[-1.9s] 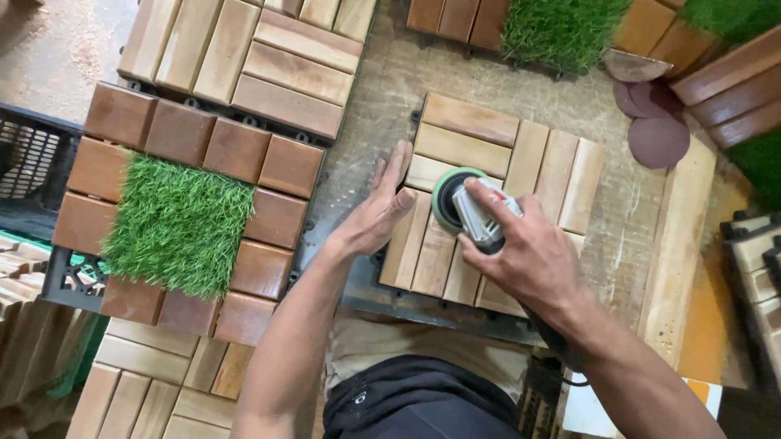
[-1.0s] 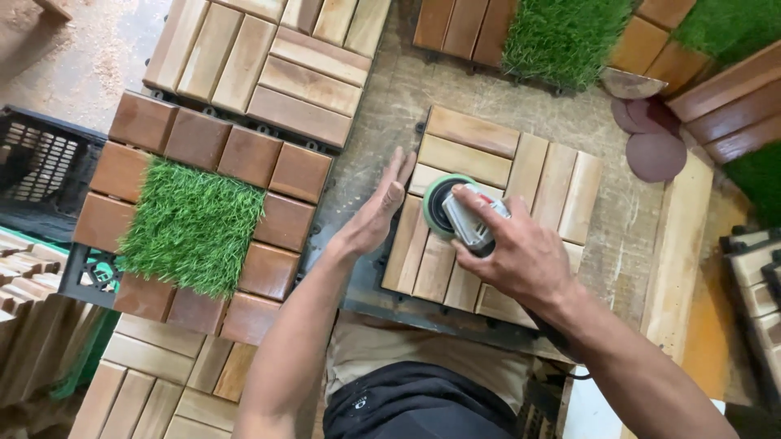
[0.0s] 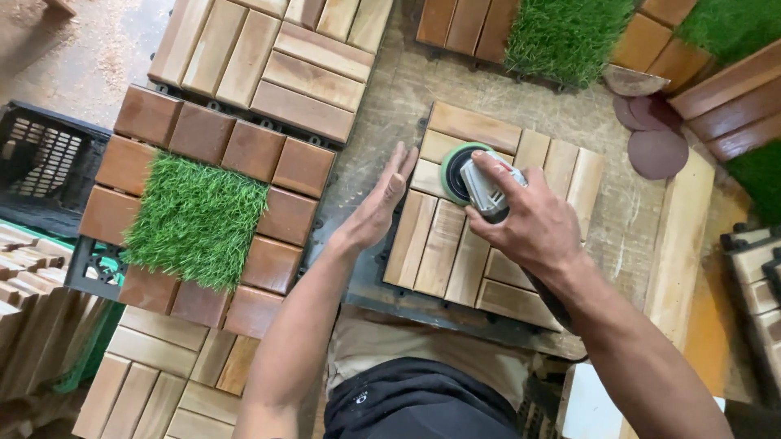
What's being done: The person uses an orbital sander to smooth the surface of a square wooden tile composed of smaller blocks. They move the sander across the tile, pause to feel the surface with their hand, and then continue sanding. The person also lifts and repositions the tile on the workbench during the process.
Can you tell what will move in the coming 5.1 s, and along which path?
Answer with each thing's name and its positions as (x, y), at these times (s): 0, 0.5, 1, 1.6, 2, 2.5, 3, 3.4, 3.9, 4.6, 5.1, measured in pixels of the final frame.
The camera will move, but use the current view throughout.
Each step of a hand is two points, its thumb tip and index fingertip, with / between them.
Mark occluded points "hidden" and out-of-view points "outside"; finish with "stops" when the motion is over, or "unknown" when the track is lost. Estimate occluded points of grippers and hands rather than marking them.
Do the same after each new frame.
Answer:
electric sander with green pad: (488, 195) (481, 206) (467, 254) (468, 275) (487, 241) (486, 214) (456, 258) (449, 241) (451, 224) (450, 196) (430, 287)
left hand: (404, 173)/(408, 142) (397, 171)/(401, 142) (386, 166)/(399, 141) (391, 167)/(401, 141) (393, 169)/(400, 142) (390, 169)/(400, 143) (355, 143)/(383, 132) (312, 190)/(326, 149) (305, 225)/(255, 184) (298, 217)/(255, 183) (329, 213)/(311, 183)
right hand: (466, 217)/(476, 158) (462, 231)/(466, 170) (452, 282)/(446, 221) (452, 305)/(443, 247) (468, 269)/(473, 212) (466, 240)/(475, 182) (440, 280)/(437, 219) (434, 270)/(431, 207) (434, 253)/(435, 190) (430, 227)/(436, 166) (422, 316)/(411, 251)

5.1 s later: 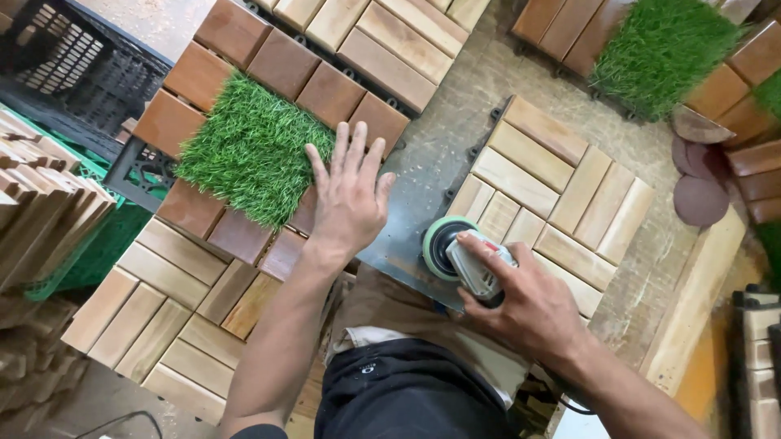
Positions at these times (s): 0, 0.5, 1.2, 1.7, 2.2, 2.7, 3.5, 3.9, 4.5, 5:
electric sander with green pad: (478, 272) (477, 267) (483, 258) (516, 215) (535, 171) (558, 111) (556, 102) (608, 144) (572, 167) (543, 136)
left hand: (396, 176)/(381, 142) (453, 148)/(450, 122) (469, 123)/(477, 132) (462, 116)/(476, 138) (460, 176)/(444, 141) (510, 259)/(485, 189) (519, 251)/(501, 177) (530, 217)/(506, 145) (497, 177)/(487, 121) (493, 177)/(483, 121)
right hand: (464, 298)/(466, 233) (462, 291)/(467, 228) (465, 286)/(470, 221) (490, 246)/(506, 185) (507, 192)/(530, 139) (527, 122)/(560, 72) (526, 107)/(558, 63) (579, 141)/(616, 105) (553, 159)/(576, 137) (524, 129)/(548, 102)

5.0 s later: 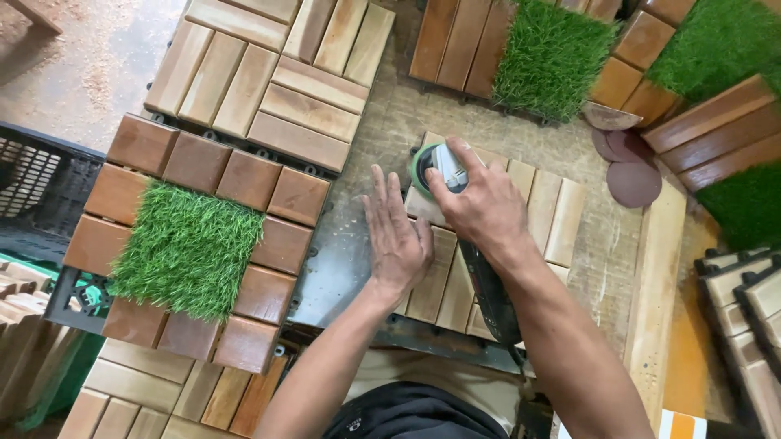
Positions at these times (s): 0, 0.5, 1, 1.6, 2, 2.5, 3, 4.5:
electric sander with green pad: (451, 173) (502, 164) (552, 171) (488, 154) (471, 146) (558, 176) (576, 238) (591, 173)
left hand: (422, 218)/(393, 173) (458, 221)/(428, 178) (460, 220)/(429, 178) (448, 215)/(415, 173) (444, 211)/(411, 173) (455, 216)/(420, 176) stops
right hand: (430, 173)/(449, 141) (480, 159)/(501, 132) (528, 159)/(553, 137) (466, 149)/(489, 124) (451, 145)/(476, 114) (532, 175)/(562, 143) (552, 236)/(575, 207) (568, 167)/(593, 142)

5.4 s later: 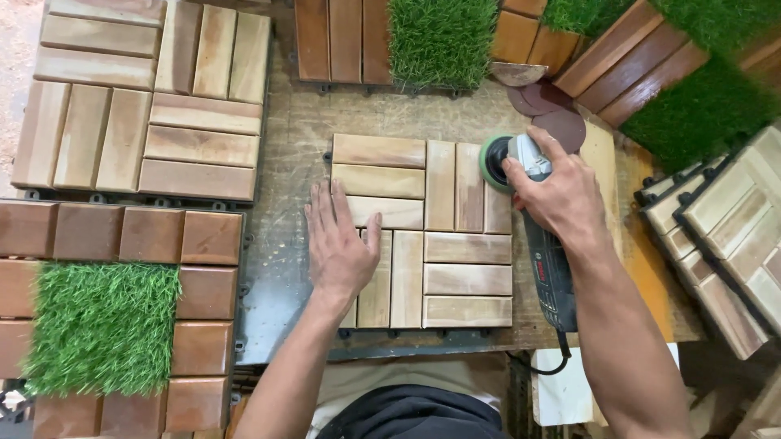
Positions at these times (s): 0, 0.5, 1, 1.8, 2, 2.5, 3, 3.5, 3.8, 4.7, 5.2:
electric sander with green pad: (532, 163) (536, 227) (535, 222) (530, 163) (522, 148) (503, 190) (501, 224) (505, 166) (482, 128) (479, 243) (460, 146)
right hand: (506, 165)/(532, 130) (512, 230)/(533, 193) (511, 228)/(532, 189) (507, 165)/(531, 129) (499, 148)/(521, 113) (480, 200)/(501, 158) (476, 237)/(498, 192) (478, 178)/(502, 132) (459, 144)/(482, 98) (458, 259)/(474, 209) (441, 162)/(459, 114)

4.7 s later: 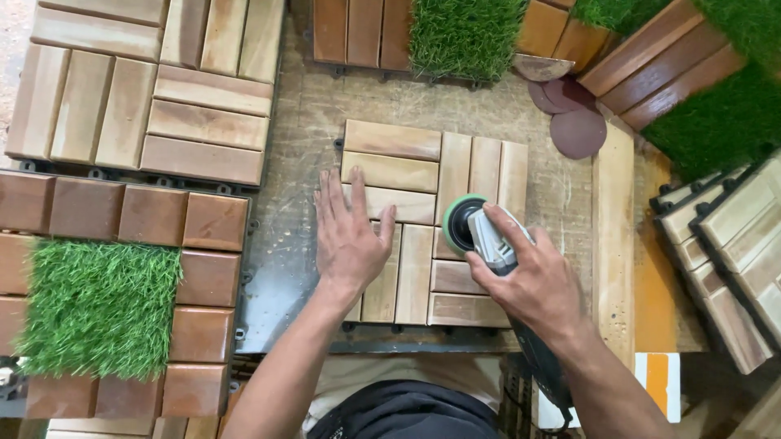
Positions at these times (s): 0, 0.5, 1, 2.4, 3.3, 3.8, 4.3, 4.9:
electric sander with green pad: (493, 245) (480, 143) (475, 196) (474, 215) (500, 132) (528, 275) (530, 194) (516, 136)
right hand: (470, 261)/(490, 210) (459, 158)/(481, 109) (453, 213)/(473, 162) (450, 233)/(470, 179) (473, 146)/(497, 99) (507, 289)/(522, 239) (507, 206)/(524, 165) (492, 145)/(515, 104)

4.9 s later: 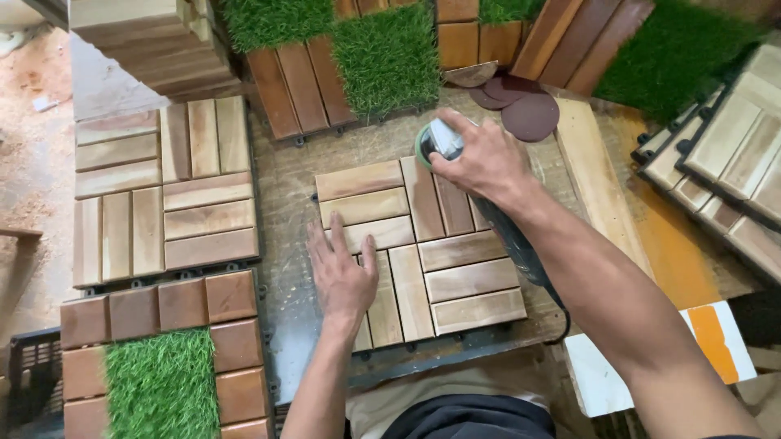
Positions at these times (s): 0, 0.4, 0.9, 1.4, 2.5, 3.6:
electric sander with green pad: (448, 144) (505, 219) (504, 213) (484, 156) (512, 274) (443, 267)
right hand: (427, 160)/(440, 117) (483, 234)/(494, 189) (484, 231)/(494, 185) (464, 175)/(479, 133) (490, 292)/(502, 243) (427, 288)/(432, 231)

